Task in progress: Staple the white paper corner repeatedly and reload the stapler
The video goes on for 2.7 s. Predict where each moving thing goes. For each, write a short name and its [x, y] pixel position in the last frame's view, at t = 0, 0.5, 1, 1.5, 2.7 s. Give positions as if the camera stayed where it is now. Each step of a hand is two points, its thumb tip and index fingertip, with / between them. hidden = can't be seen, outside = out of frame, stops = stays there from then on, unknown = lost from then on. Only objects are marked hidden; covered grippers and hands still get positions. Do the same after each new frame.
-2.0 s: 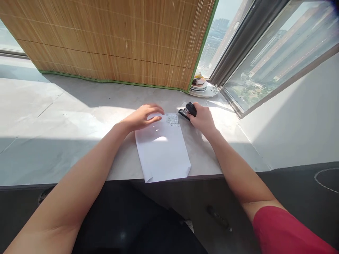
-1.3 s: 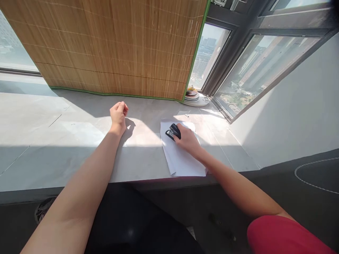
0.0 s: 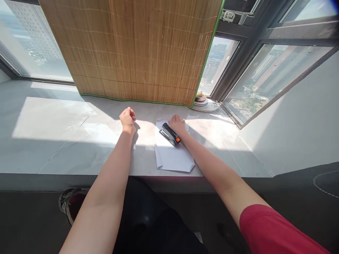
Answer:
black stapler: [170, 134] [170, 134] [136, 135] [137, 135] [133, 134]
white paper: [173, 147] [143, 149] stops
left hand: [130, 107]/[131, 113] [123, 130]/[125, 128] unknown
right hand: [170, 122]/[171, 117] [141, 122]/[136, 120] [135, 135]/[137, 133] [144, 133]/[143, 132] [136, 137]/[126, 138]

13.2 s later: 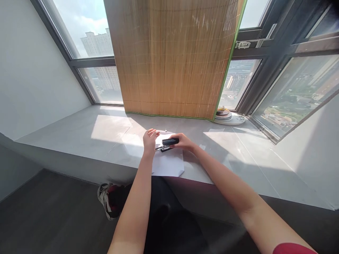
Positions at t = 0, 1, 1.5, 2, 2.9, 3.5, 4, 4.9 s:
black stapler: [169, 144] [176, 143] [177, 143] [176, 143] [167, 147] [195, 150] [177, 152] [195, 149]
left hand: [157, 130]/[154, 129] [166, 142]/[168, 142] [168, 145]/[169, 146] [164, 147]/[166, 146] [152, 116]/[156, 122] [174, 135]/[178, 137] [165, 139]/[165, 135] [179, 143]/[182, 141]
right hand: [170, 147]/[170, 143] [177, 146]/[176, 142] [178, 145]/[176, 142] [177, 146]/[175, 143] [166, 152]/[166, 149] [194, 155]/[193, 150] [179, 156]/[177, 153] [202, 144]/[200, 143]

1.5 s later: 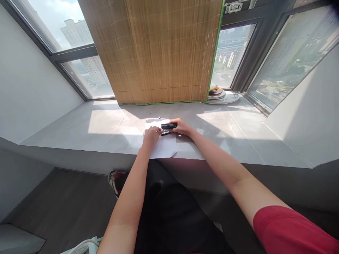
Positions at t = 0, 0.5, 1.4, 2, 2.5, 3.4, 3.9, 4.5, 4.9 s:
black stapler: [168, 128] [168, 128] [159, 133] [186, 133] [169, 136] [186, 132] [185, 132] [185, 131] [187, 129]
left hand: [160, 131]/[162, 132] [157, 134]/[159, 133] [138, 104]/[144, 109] [166, 121]/[169, 123] [159, 127]/[158, 122] [172, 129]/[175, 127] [171, 128]/[173, 126] [161, 124]/[164, 121] [160, 121]/[167, 120]
right hand: [170, 131]/[168, 128] [169, 131]/[167, 129] [158, 138]/[158, 135] [185, 137]/[185, 133] [170, 140]/[169, 138] [192, 125]/[190, 125] [193, 131]/[195, 130] [194, 128]/[197, 130] [186, 131]/[184, 128]

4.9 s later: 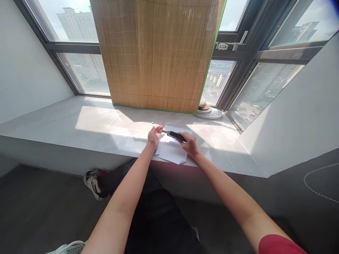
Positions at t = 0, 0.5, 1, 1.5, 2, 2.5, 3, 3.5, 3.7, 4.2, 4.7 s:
short strip of staples: [153, 123] [153, 123] [153, 123] [153, 123] [153, 123] [153, 123] [153, 124] [153, 126] [151, 127] [158, 133] [160, 137]
long strip of staples: hidden hidden [157, 128] [181, 131] [211, 124] [202, 126] [200, 125] [200, 125] [200, 125] hidden hidden
left hand: [154, 126]/[160, 126] [161, 127]/[167, 130] [157, 126]/[157, 122] [184, 133]/[179, 132] [148, 130]/[147, 129] [147, 131]/[147, 129] [154, 125]/[155, 124] [150, 128]/[153, 127] [149, 128]/[153, 125] [157, 133]/[160, 132] [160, 136]/[163, 136]
right hand: [177, 139]/[175, 136] [175, 142]/[169, 142] [177, 141]/[178, 138] [180, 135]/[181, 134] [210, 125]/[209, 126] [204, 128]/[202, 128] [201, 149]/[202, 153] [202, 148]/[202, 152] [203, 148]/[202, 152] [203, 148]/[203, 153] [177, 144]/[179, 140]

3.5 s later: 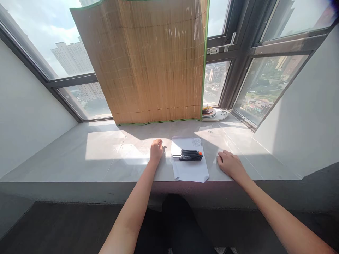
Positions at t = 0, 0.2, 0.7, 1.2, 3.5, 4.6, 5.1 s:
black stapler: [191, 155] [191, 155] [191, 155] [190, 155] [189, 154] [211, 142] [209, 141]
short strip of staples: [162, 141] [160, 143] [170, 150] [172, 154] hidden hidden hidden
left hand: [159, 144]/[162, 142] [158, 146]/[162, 141] [168, 150]/[171, 148] [172, 152]/[175, 152] [186, 162]/[177, 147] [176, 158]/[169, 153] [181, 142]/[181, 137]
right hand: [218, 157]/[220, 161] [219, 156]/[219, 161] [220, 156]/[220, 161] [191, 157]/[191, 152] [191, 156]/[194, 154] [214, 146]/[214, 139] [212, 143]/[210, 138]

